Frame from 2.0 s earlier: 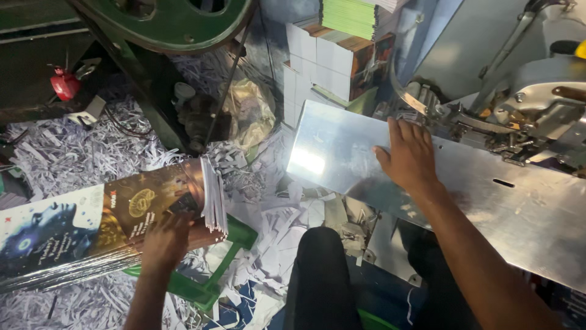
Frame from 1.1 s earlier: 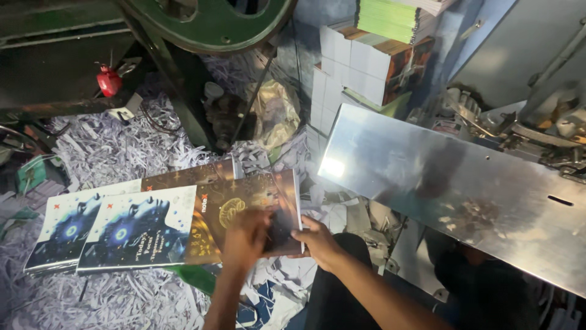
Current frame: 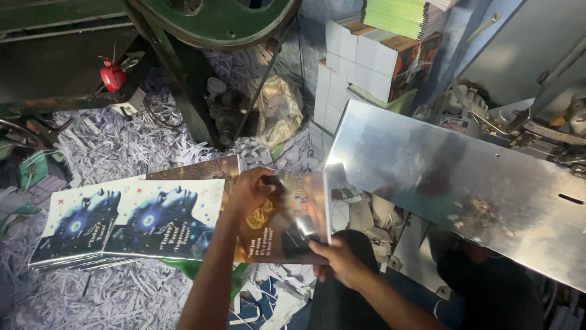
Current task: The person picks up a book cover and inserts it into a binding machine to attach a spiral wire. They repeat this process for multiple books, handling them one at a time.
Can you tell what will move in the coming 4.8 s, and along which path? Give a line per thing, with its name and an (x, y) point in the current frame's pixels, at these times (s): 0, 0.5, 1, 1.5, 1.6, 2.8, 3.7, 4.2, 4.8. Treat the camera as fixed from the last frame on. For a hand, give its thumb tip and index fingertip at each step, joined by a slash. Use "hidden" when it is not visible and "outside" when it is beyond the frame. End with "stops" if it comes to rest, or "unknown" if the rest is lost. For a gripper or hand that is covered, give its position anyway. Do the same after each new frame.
long blue and brown booklet: (218, 220) (267, 216) (284, 204) (278, 209) (278, 212) (320, 114) (380, 166) (414, 178) (432, 186)
left hand: (271, 189)/(267, 173) (185, 173)/(147, 169) (143, 191)/(149, 168) (143, 167)/(136, 141) (138, 164)/(132, 138) (214, 30)/(217, 13) (285, 104)/(290, 87) (312, 110)/(319, 94) (325, 113)/(331, 97)
right hand: (313, 242)/(311, 253) (381, 259)/(377, 269) (412, 246)/(399, 245) (449, 241)/(447, 256) (455, 248)/(440, 253) (464, 159)/(454, 153) (541, 180)/(544, 205) outside outside

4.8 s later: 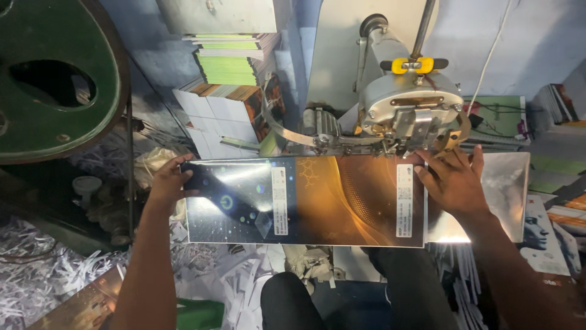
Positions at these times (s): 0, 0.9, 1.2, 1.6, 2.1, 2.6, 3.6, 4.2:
long blue and brown booklet: (299, 200) (334, 202) (347, 202) (354, 203) (380, 200) (389, 202) (428, 201) (447, 202)
left hand: (191, 174)/(192, 157) (222, 174)/(216, 157) (233, 175)/(228, 158) (238, 175)/(233, 157) (264, 176)/(258, 157) (268, 176)/(256, 165) (296, 185)/(301, 175) (315, 186)/(319, 174)
right hand: (418, 175)/(420, 152) (459, 173)/(461, 152) (474, 172)/(476, 152) (482, 173)/(483, 152) (515, 169)/(519, 154) (508, 169)/(522, 147) (433, 178)/(441, 153) (407, 174)/(418, 151)

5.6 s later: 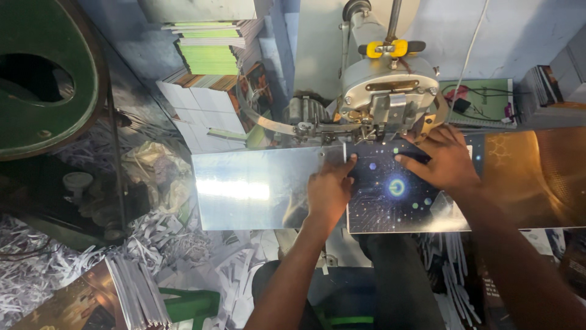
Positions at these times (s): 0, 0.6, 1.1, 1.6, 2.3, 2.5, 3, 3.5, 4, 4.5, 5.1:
long blue and brown booklet: (483, 181) (492, 181) (488, 183) (546, 197) outside outside (538, 260) (528, 253) (528, 253) (528, 253) hidden
long blue and brown booklet: (66, 307) (66, 307) (66, 307) (66, 307) (66, 307) (66, 307) (66, 307) (66, 307) (66, 307) (66, 307) outside
left hand: (350, 181)/(355, 158) (357, 182)/(362, 157) (358, 182)/(363, 156) (359, 187)/(362, 162) (361, 190)/(365, 162) (359, 189)/(363, 162) (360, 193)/(361, 162) (352, 193)/(349, 160) (305, 205)/(295, 175) (221, 251)/(207, 227) (146, 316)/(115, 292)
right hand: (400, 162)/(406, 134) (407, 162)/(413, 136) (489, 169)/(469, 133) (562, 170)/(558, 155) outside outside (523, 235)/(536, 210) (467, 202)/(468, 181) (340, 191)/(331, 172) (266, 176)/(264, 145) (261, 173)/(261, 145)

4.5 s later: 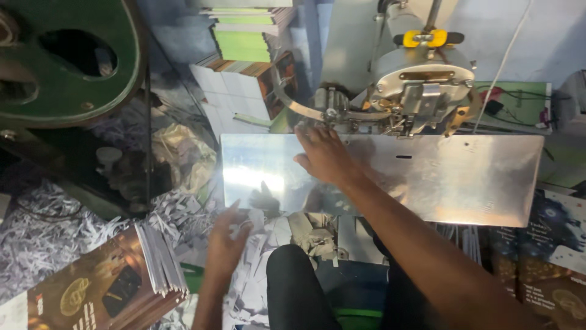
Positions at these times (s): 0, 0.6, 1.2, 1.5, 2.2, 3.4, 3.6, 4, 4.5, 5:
long blue and brown booklet: (32, 316) (33, 324) (36, 318) (51, 312) (77, 304) (100, 296) (109, 292) (135, 281) (134, 268) (108, 270)
left hand: (250, 227)/(238, 203) (173, 282)/(146, 256) (154, 280)/(148, 268) (179, 283)/(176, 266) (152, 246)/(145, 225) (162, 234)/(157, 226) (151, 237)/(145, 239) (71, 270)/(54, 281) outside/(4, 310) outside
right hand: (298, 159)/(299, 128) (293, 155)/(296, 128) (294, 155)/(296, 127) (236, 223)/(240, 211) (217, 258)/(214, 246) (230, 258)/(231, 257) (251, 255)/(251, 259) (277, 251)/(273, 259) (287, 247)/(282, 250) (286, 214)/(280, 232)

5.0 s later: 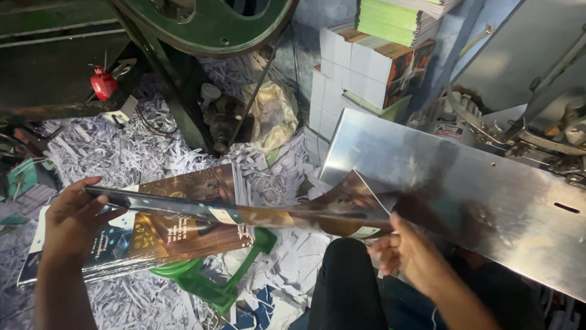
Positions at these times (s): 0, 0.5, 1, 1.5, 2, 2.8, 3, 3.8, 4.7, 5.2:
long blue and brown booklet: (240, 213) (231, 218) (247, 132) (303, 114) (342, 157) (399, 178) (410, 180) (428, 188) (486, 215) (499, 221)
left hand: (103, 200)/(101, 180) (92, 177)/(84, 164) (98, 61)/(84, 39) (193, 36)/(193, 20) (257, 93)/(257, 80) (303, 110)/(305, 94) (313, 113)/(316, 96) (326, 117)/(329, 102) (367, 134)/(369, 119) (379, 137)/(383, 121)
right hand: (396, 222)/(378, 236) (391, 250)/(386, 259) (408, 200)/(399, 196) (444, 157)/(431, 154) (486, 175)/(481, 192) (573, 199)/(567, 215) outside outside outside outside

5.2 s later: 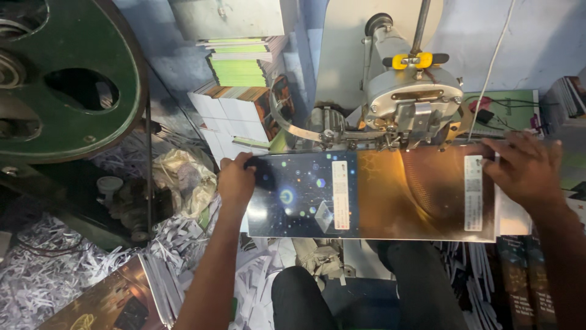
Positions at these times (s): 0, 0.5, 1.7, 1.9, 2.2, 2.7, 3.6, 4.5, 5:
long blue and brown booklet: (362, 194) (384, 192) (425, 196) (429, 196) (453, 199) (481, 195) (512, 191) (531, 191) (526, 193)
left hand: (252, 167)/(249, 153) (272, 167)/(269, 153) (297, 179)/(301, 169) (300, 183)/(304, 170) (322, 183)/(326, 168) (342, 180)/(348, 163) (371, 184)/(377, 165) (384, 186)/(390, 166) (383, 187)/(388, 168)
right hand: (486, 168)/(490, 145) (513, 164)/(521, 143) (440, 164)/(446, 148) (433, 163)/(440, 148) (415, 172)/(420, 150) (439, 167)/(446, 150) (427, 169)/(431, 142) (442, 169)/(446, 148) (453, 174)/(457, 147)

